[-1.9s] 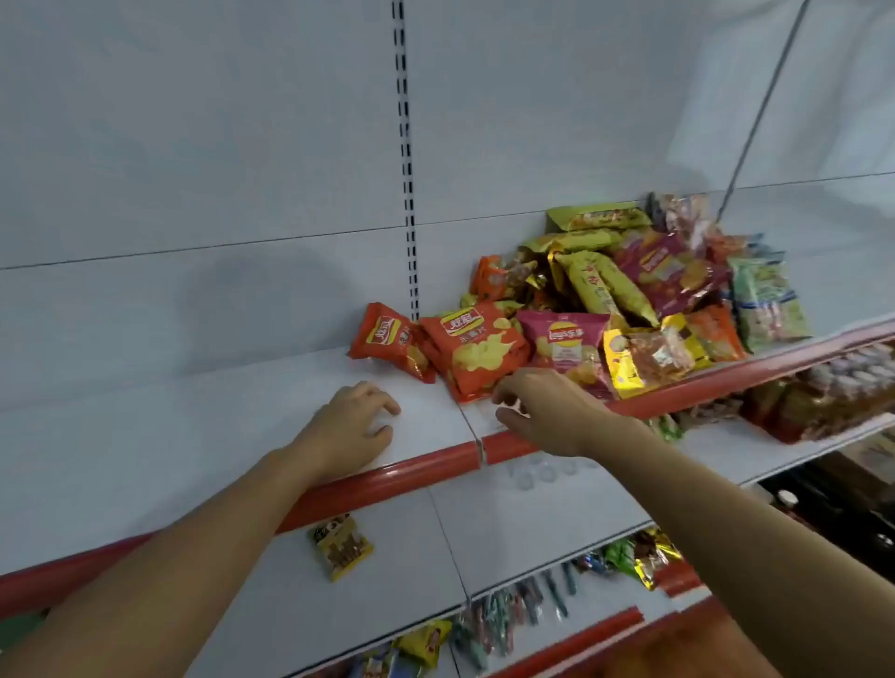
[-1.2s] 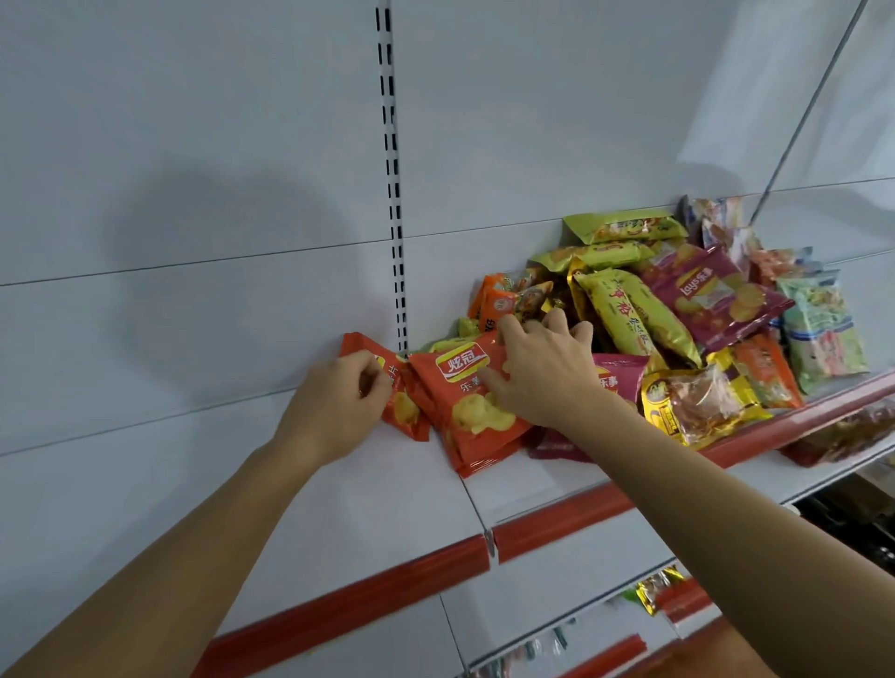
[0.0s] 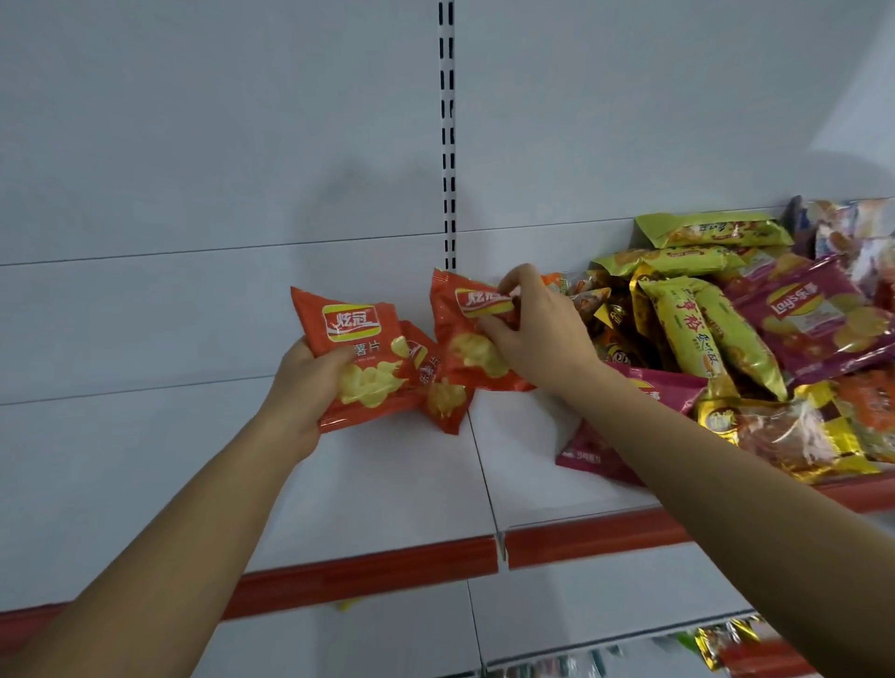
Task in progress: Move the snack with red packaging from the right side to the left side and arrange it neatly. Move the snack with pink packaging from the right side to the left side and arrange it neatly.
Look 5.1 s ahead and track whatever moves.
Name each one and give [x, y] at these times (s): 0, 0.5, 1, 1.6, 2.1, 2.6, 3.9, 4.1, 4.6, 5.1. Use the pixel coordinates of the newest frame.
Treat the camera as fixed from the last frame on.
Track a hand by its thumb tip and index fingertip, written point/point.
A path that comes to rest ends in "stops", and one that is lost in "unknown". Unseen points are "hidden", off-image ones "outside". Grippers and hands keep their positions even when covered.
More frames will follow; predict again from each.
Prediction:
red chip bag: [358, 361] [237, 332] [297, 261] outside outside outside outside stops
red chip bag: [478, 333] [309, 351] [342, 270] outside outside outside hidden hidden hidden hidden
red chip bag: [434, 380] [415, 377] [418, 270] outside outside outside hidden hidden hidden hidden
magenta Lay's chip bag: [643, 412] [643, 412] [643, 412] [643, 412] [643, 412] [643, 412] [643, 412] [643, 412] [643, 412] [646, 377]
left hand: [358, 341]/[361, 329] [318, 355]/[312, 337] [391, 276]/[331, 250] outside outside outside outside [879, 347]/[813, 303] [611, 458]/[551, 417] [649, 376]/[565, 348]
right hand: [476, 316]/[502, 293] [413, 383]/[434, 351] [423, 266]/[467, 247] outside outside outside outside outside [730, 393]/[679, 360] [673, 348]/[652, 332]

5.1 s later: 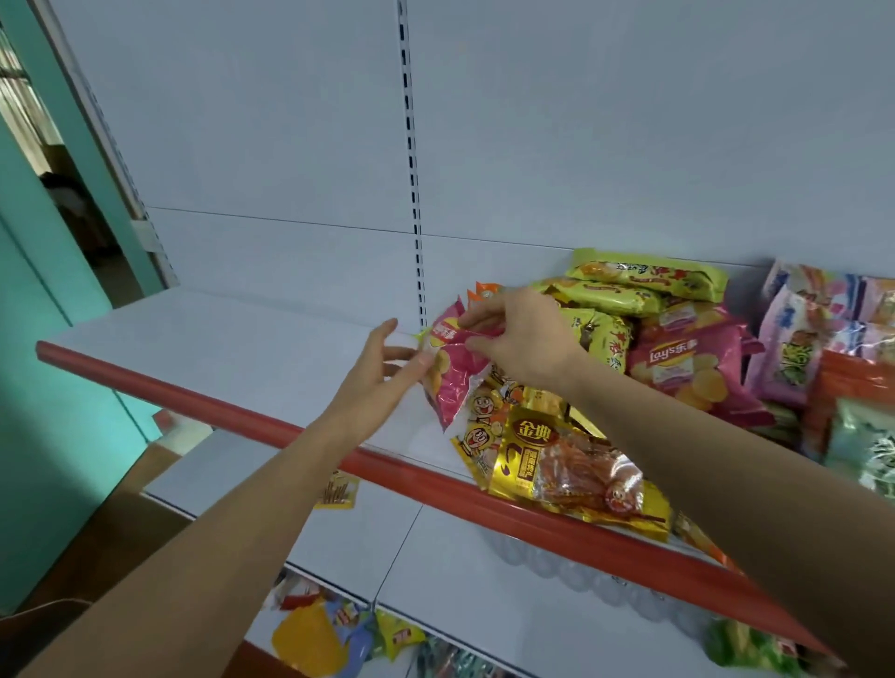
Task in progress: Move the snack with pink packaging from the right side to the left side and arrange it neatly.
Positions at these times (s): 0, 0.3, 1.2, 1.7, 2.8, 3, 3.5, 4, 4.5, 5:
magenta Lay's chip bag: [453, 361] [479, 345] [608, 354] [780, 322] outside stops
magenta Lay's chip bag: [692, 370] [692, 370] [730, 341] [887, 327] outside outside stops
magenta Lay's chip bag: [685, 319] [685, 319] [685, 319] [685, 319] [685, 319] [685, 319] [685, 319] [750, 288] outside outside
left hand: [430, 351]/[403, 320] [475, 320]/[463, 325] [598, 340]/[593, 328] [851, 291]/[763, 281] outside outside [688, 330]/[664, 259] [659, 320]/[661, 262] [811, 306]/[813, 255] outside
right hand: [472, 342]/[462, 324] [527, 312]/[524, 306] [749, 310]/[772, 268] outside outside outside [766, 326]/[775, 308] [802, 238]/[806, 230] outside outside

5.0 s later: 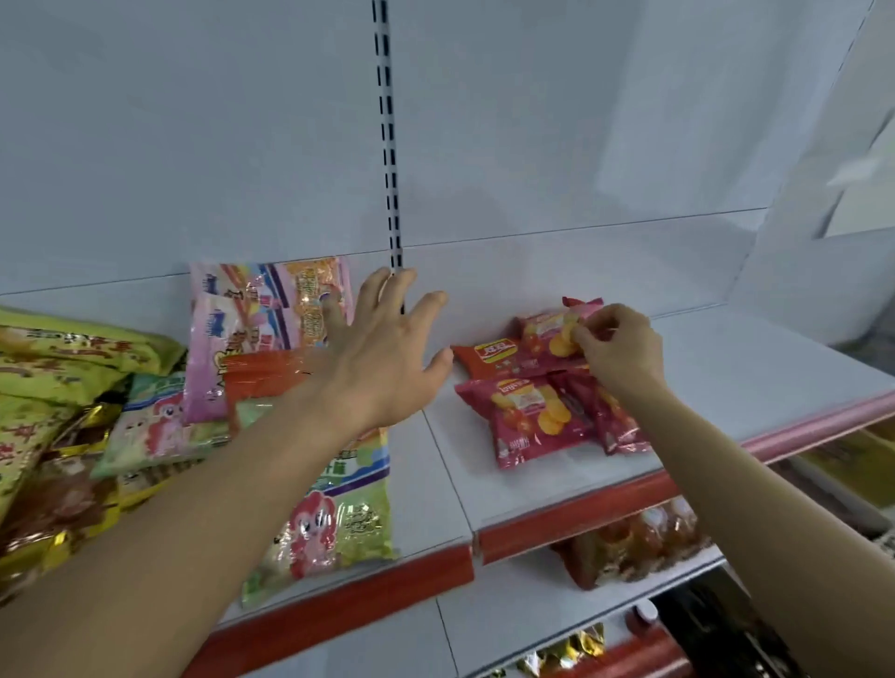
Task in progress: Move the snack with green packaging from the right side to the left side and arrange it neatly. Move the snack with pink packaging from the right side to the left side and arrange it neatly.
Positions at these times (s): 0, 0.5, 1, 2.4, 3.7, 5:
magenta Lay's chip bag: [557, 333] [525, 349] stops
stack of green and orange pony snack bags: [324, 503] [324, 503] [314, 486] [512, 342] [662, 333] hidden
pink pony snack bag: [252, 340] [252, 340] [252, 340] [252, 340] hidden [287, 388]
left hand: [450, 343]/[442, 287] [281, 366]/[260, 319] [265, 414]/[238, 352] [493, 323]/[498, 326] [663, 312]/[627, 320] [251, 373]/[215, 319]
right hand: [579, 326]/[584, 328] [400, 362]/[403, 347] [324, 436]/[338, 415] [564, 325]/[573, 290] [674, 313]/[674, 307] [290, 394]/[316, 330]

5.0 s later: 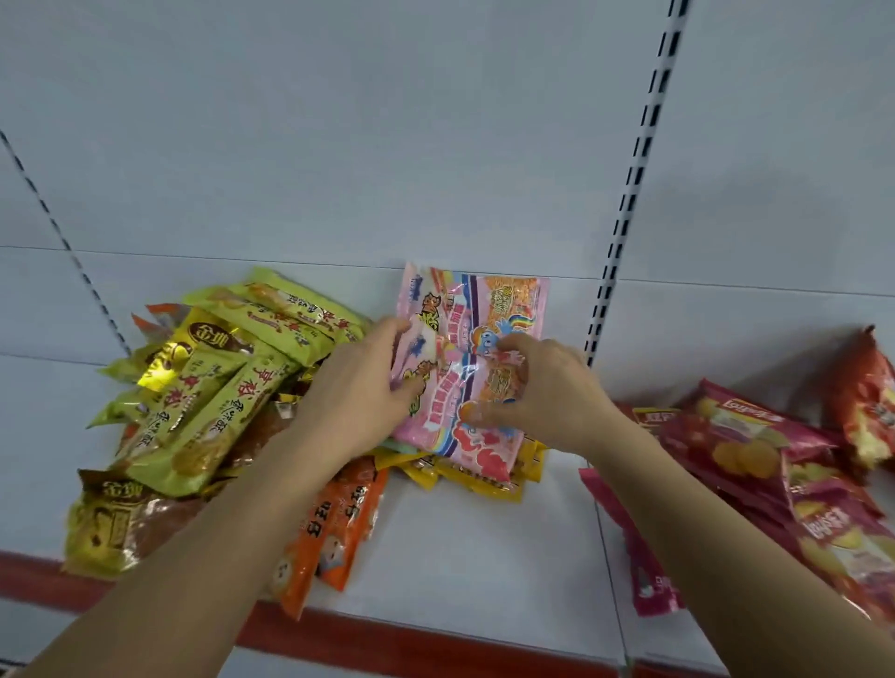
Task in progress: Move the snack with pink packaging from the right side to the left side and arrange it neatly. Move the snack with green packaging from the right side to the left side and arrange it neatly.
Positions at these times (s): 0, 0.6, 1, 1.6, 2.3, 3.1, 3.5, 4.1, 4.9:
pink pony snack bag: [459, 403] [419, 335] [340, 355] [420, 329] outside outside outside stops
pink pony snack bag: [473, 308] [473, 308] [459, 320] [515, 377] outside outside outside stops
green pony snack bag: [373, 419] [373, 419] [373, 419] [373, 419] [373, 419] [373, 419] [373, 419] [373, 419] [353, 385]
left hand: [431, 379]/[414, 318] [406, 331]/[419, 334] [323, 367]/[323, 334] [511, 382]/[488, 346] outside outside outside [355, 540]/[324, 444] [242, 494]/[254, 430]
right hand: [460, 411]/[499, 348] [463, 315]/[462, 324] [486, 334]/[543, 299] [545, 406]/[606, 379] outside outside outside [517, 536]/[507, 456] [367, 400]/[362, 378]

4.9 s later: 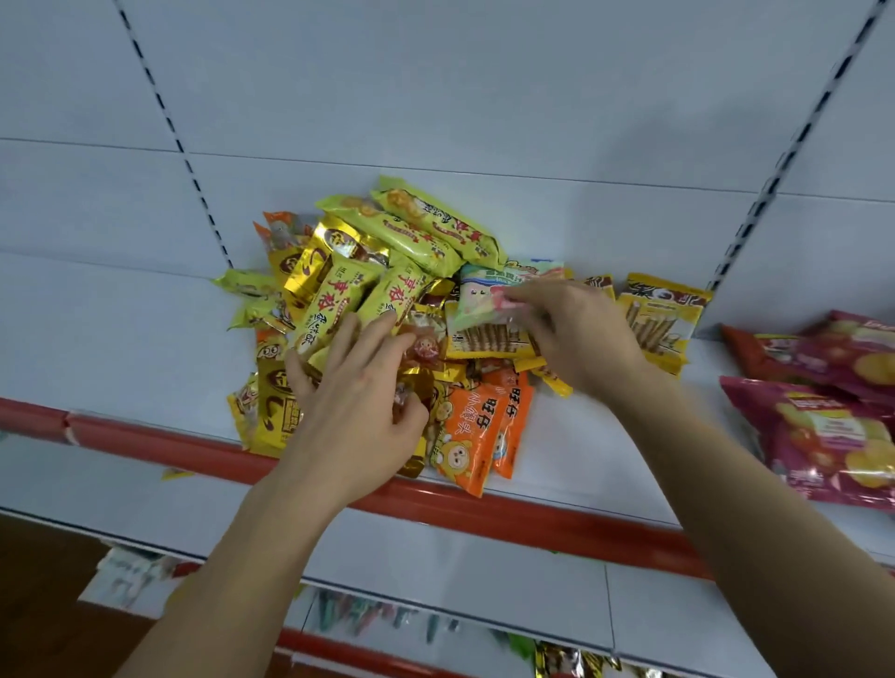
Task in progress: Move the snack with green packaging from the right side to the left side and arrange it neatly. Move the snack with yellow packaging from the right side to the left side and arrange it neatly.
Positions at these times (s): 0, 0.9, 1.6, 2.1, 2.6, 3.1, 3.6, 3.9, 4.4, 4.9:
green pony snack bag: [501, 294] [501, 288] outside outside outside outside hidden hidden hidden hidden
left hand: [418, 387]/[418, 329] [484, 291]/[482, 266] [866, 303]/[875, 303] outside outside [763, 323]/[698, 289] [520, 358]/[505, 291] [480, 370]/[470, 304] [456, 349]/[451, 318] [392, 307]/[393, 284]
right hand: [516, 309]/[504, 288] [603, 311]/[590, 288] outside outside outside [873, 382]/[852, 331] [642, 400]/[637, 370] [609, 416]/[606, 394] [522, 370]/[477, 305] [518, 353]/[476, 313]

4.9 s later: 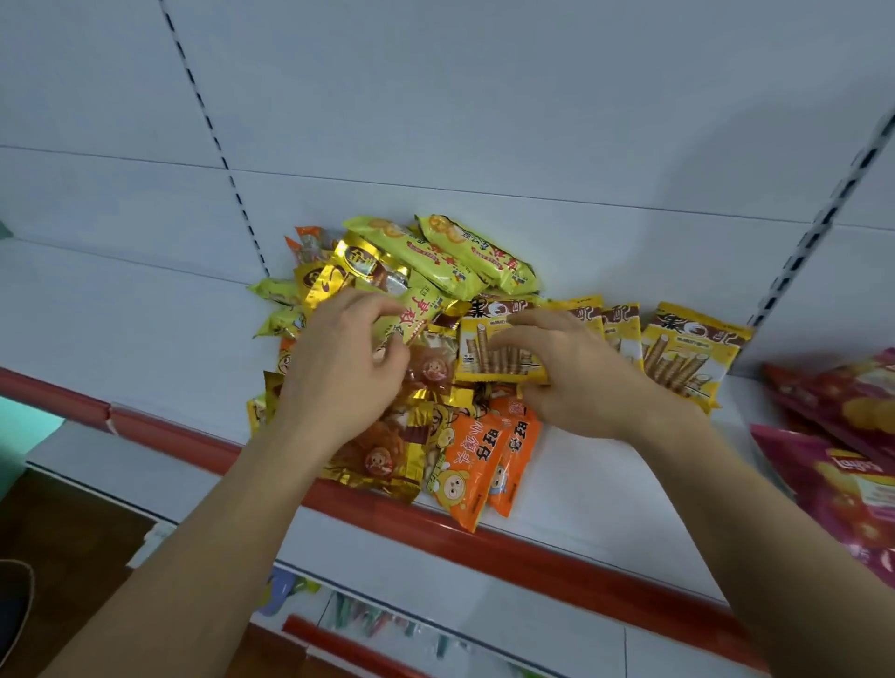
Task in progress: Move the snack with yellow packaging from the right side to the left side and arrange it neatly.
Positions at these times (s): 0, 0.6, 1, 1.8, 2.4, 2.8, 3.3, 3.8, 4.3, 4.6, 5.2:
pair of long yellow-green snack packs: [406, 310] [360, 332] [347, 330] [251, 280] [231, 260] [241, 266] [107, 279] outside outside outside outside
pair of long yellow-green snack packs: [445, 254] [445, 254] [445, 254] [445, 254] [447, 262] [416, 211] [152, 199] [53, 237] [20, 240] [10, 243] outside
left hand: [397, 330]/[402, 306] [343, 336]/[339, 307] [350, 324]/[349, 317] [263, 237]/[311, 253] [226, 210]/[288, 219] [243, 222]/[296, 230] [109, 246]/[152, 250] outside outside outside [95, 224]/[113, 204]
right hand: [527, 382]/[486, 338] [339, 318]/[357, 313] [343, 311]/[359, 314] [271, 285]/[281, 271] [449, 307]/[485, 241] [421, 255]/[451, 188] [177, 250]/[195, 190] [40, 258]/[84, 226] [18, 259]/[53, 227] outside/[47, 227] [122, 241]/[141, 233]

